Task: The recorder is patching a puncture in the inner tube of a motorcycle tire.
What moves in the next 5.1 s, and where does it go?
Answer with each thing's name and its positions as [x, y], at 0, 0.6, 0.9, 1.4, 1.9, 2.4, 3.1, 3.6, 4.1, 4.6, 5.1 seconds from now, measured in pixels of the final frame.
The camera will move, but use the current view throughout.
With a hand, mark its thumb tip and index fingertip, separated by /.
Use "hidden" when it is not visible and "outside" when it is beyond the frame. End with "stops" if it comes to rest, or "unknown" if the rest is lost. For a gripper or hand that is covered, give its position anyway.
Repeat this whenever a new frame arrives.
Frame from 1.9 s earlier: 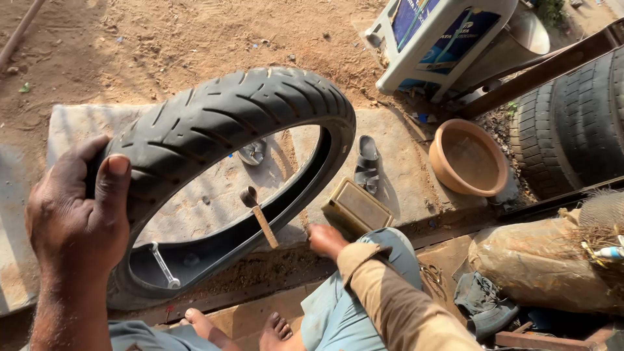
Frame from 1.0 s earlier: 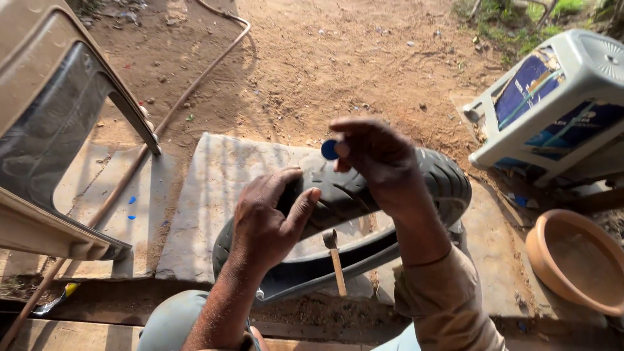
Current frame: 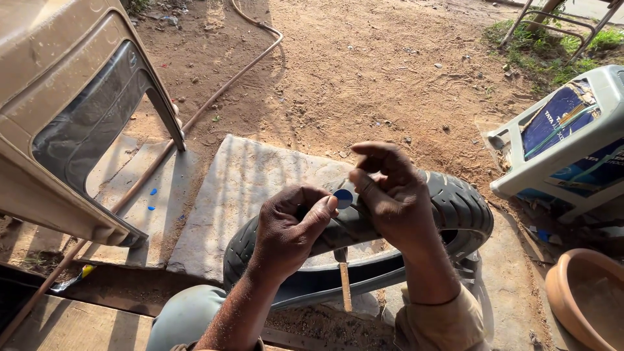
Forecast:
small round rubber patch: [342, 198] [326, 190] [343, 180] [339, 179] [338, 185] [332, 188] [340, 194] [340, 195] [331, 193] [337, 193] [337, 191]
left hand: [331, 202]/[334, 203] [312, 189]/[322, 194] [316, 190]/[323, 192] [321, 194]/[324, 185] [328, 196]/[334, 194] [323, 195]/[331, 193] [327, 200]/[333, 198] [327, 201]/[332, 202] [321, 195]/[327, 193] stops
right hand: [349, 180]/[350, 153] [337, 195]/[331, 181] [357, 184]/[350, 168] [356, 187]/[351, 174] [356, 181]/[349, 176] [346, 199]/[338, 182] [352, 194]/[342, 179] [349, 190]/[347, 175] [347, 190]/[336, 189] [347, 188]/[340, 188] [349, 189]/[349, 182]

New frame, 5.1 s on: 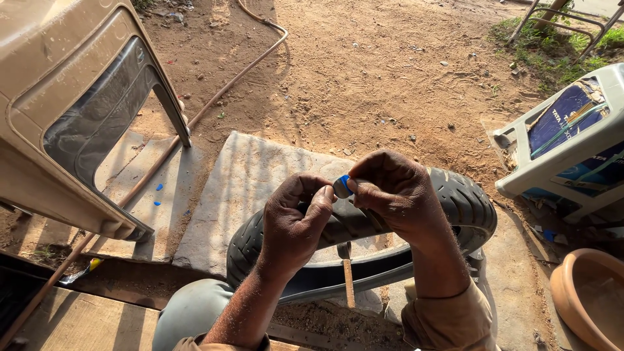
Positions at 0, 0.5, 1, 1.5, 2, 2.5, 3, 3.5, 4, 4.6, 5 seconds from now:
black motorcycle tire: [353, 222] [353, 222] [353, 222] [353, 222] [353, 222] [353, 222] [353, 222] [358, 185] [360, 166] [352, 160] [341, 156]
small round rubber patch: [342, 186] [342, 184] [344, 184] [342, 186] [341, 185] [344, 180] [355, 168] [385, 202] [318, 270] hidden hidden
blue patch backing film: [345, 180] [345, 178] [346, 179] [342, 180] [339, 180] [346, 175] [358, 164] [386, 199] [318, 270] hidden hidden
left hand: [329, 194]/[332, 191] [331, 196]/[326, 169] [332, 198]/[323, 165] [331, 201]/[337, 184] [332, 195]/[338, 192] [332, 195]/[333, 194] [243, 139]/[211, 127] [329, 168]/[313, 160] [324, 159]/[311, 159] [332, 165]/[307, 156] [334, 163]/[310, 152]
right hand: [355, 185]/[355, 177] [355, 184]/[351, 171] [356, 183]/[353, 168] [352, 184]/[346, 171] [350, 182]/[344, 170] [357, 176]/[353, 165] [367, 166]/[370, 155] [395, 193]/[396, 190] [322, 271]/[319, 267] [298, 265]/[307, 264] [296, 265]/[304, 260]

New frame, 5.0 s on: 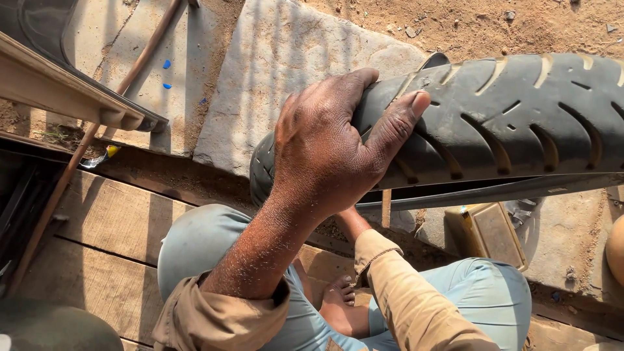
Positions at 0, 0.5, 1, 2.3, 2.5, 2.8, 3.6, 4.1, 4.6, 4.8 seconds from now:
black motorcycle tire: [458, 122] [452, 128] [461, 128] [478, 119] [473, 119] [471, 117] [460, 120] [462, 118] [461, 120] [456, 120]
left hand: [420, 111]/[372, 78] [424, 116]/[373, 81] [412, 108]/[368, 78] [373, 85]/[352, 69] [375, 88]/[352, 67] [374, 87]/[353, 70] [382, 94]/[357, 68] [379, 89]/[354, 66] [382, 88]/[361, 70] [379, 88]/[360, 69]
right hand: [321, 187]/[330, 181] [320, 183]/[329, 178] [321, 184]/[329, 179] [317, 188]/[321, 188] stops

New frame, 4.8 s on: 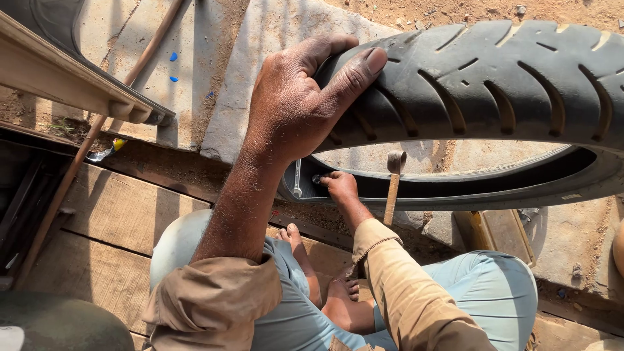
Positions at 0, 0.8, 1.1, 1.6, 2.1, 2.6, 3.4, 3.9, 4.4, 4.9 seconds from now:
right hand: [321, 178]/[325, 179] [321, 178]/[324, 181] [320, 179]/[324, 181] [321, 180]/[325, 182] [318, 184]/[321, 181] [317, 186]/[320, 184] [321, 178]/[326, 180] [329, 179]/[334, 176] [337, 181]/[337, 178] [336, 192]/[332, 178]

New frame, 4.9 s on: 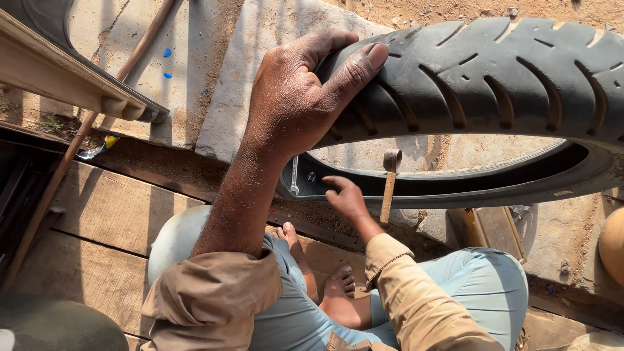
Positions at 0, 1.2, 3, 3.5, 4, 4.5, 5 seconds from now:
black motorcycle tire: [453, 83] [454, 84] [504, 128] [455, 102] [421, 84] [373, 48] [426, 78]
yellowish plastic box lid: [500, 230] [500, 230] [500, 230] [500, 230] [500, 230] [519, 228] [583, 243]
left hand: [379, 59]/[362, 44] [381, 60]/[364, 45] [390, 75]/[373, 79] unknown
right hand: [333, 190]/[329, 176] [310, 213]/[315, 187] [551, 254]/[552, 245] [467, 324]/[467, 324] [399, 229]/[411, 220] [481, 235]/[485, 232] [489, 258]/[488, 243]

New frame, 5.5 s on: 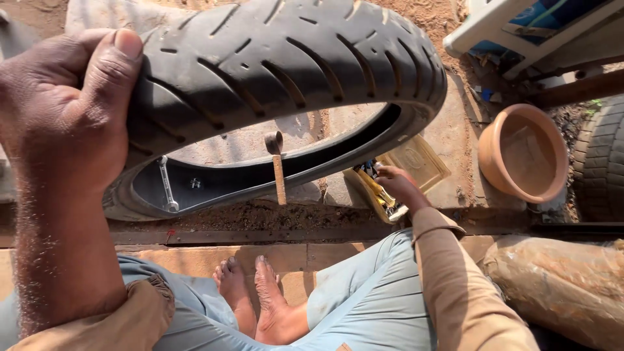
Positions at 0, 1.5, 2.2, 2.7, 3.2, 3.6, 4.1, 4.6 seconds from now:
black motorcycle tire: [278, 73] [243, 58] [255, 49] [255, 45] [245, 41] [268, 60] [282, 56] [265, 67]
yellow-handled patch roller: [375, 187] [258, 163] [273, 148] [251, 176] [266, 174] [285, 165] [294, 166] [289, 173]
left hand: [125, 32]/[136, 38] [81, 64]/[74, 52] outside/[62, 100] [15, 87]/[74, 105] outside/[59, 104] [54, 85]/[98, 91] [83, 72]/[116, 78] [275, 122]/[178, 4]
right hand: [379, 177]/[380, 167] [268, 178]/[273, 171] [280, 160]/[286, 147] [258, 183]/[261, 170] [285, 177]/[284, 170] [300, 165]/[300, 162] [310, 172]/[309, 165] [288, 182]/[296, 170]

